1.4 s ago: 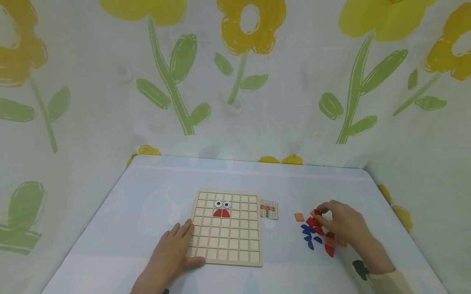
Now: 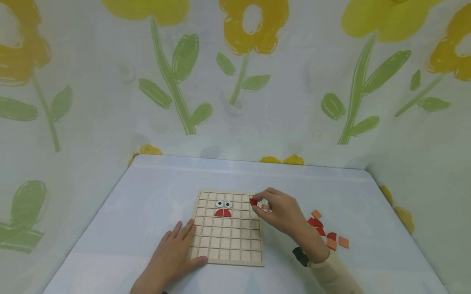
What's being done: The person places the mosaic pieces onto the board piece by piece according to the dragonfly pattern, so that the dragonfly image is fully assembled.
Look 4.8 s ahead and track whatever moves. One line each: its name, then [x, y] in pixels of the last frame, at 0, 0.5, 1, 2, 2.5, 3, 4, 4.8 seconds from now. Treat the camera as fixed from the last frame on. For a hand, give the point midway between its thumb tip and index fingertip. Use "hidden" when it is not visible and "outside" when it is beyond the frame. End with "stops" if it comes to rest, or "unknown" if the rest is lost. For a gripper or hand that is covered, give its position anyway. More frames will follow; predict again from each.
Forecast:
red quarter-circle mosaic piece: [253, 202] [233, 208] [221, 216] [217, 220] stops
right hand: [252, 206] [230, 212] [217, 220] [215, 223] [216, 224] [215, 224] [254, 207] [314, 219]

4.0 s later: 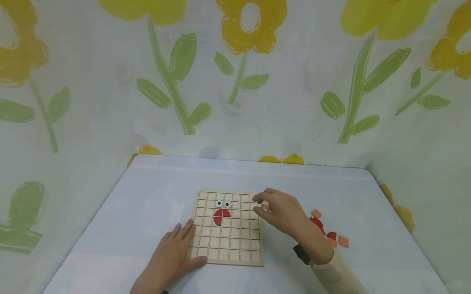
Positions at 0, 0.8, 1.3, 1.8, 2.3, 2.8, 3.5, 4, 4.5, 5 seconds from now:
red quarter-circle mosaic piece: [321, 232] [321, 232] [321, 232] [320, 230] [320, 231] [320, 230] [320, 230] [320, 226] [310, 222] [285, 218]
right hand: [253, 207] [314, 219] [320, 235] [320, 237] [318, 236] [320, 236] [319, 237] [319, 233] [307, 227] [283, 222]

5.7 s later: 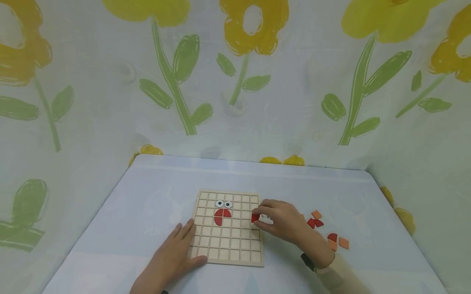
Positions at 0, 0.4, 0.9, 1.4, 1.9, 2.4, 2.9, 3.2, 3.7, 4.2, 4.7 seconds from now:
red quarter-circle mosaic piece: [255, 217] [240, 216] [229, 218] [227, 220] stops
right hand: [252, 221] [237, 220] [225, 223] [222, 224] [222, 225] [223, 225] [222, 224] [227, 219] [258, 207] [298, 203] [314, 218]

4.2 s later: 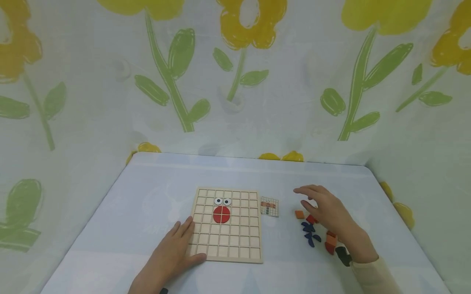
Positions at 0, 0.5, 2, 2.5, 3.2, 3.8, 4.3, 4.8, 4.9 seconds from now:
orange square mosaic piece: [315, 211] [315, 211] [296, 201] [274, 201] [248, 206] [237, 211] stops
right hand: [297, 199] [313, 214] [295, 206] [273, 205] [246, 209] [233, 214] stops

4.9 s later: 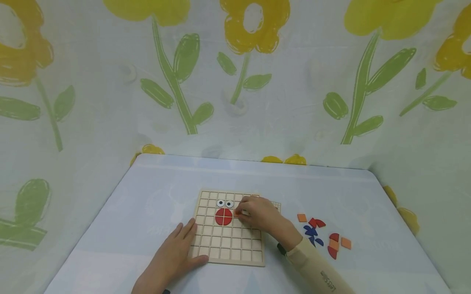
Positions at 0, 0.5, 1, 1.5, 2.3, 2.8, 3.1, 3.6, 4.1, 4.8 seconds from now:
orange square mosaic piece: [302, 217] [302, 217] [302, 217] [302, 217] [302, 217] [301, 218] [302, 218] [297, 215] [287, 214] [262, 217]
right hand: [235, 218] [235, 218] [248, 212] [278, 210] [300, 219] [301, 222] [300, 222] [297, 218] [287, 217] [259, 220]

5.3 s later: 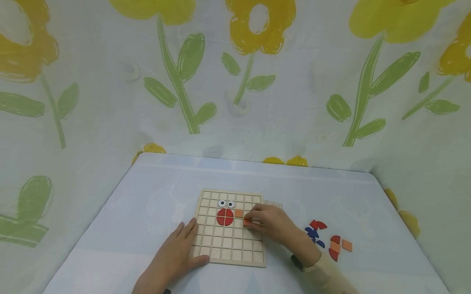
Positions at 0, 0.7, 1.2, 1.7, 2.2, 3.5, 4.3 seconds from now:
orange square mosaic piece: [247, 222] [240, 223] stops
right hand: [244, 225] [239, 228] [238, 227] [236, 226] [235, 227] [247, 218] [339, 235]

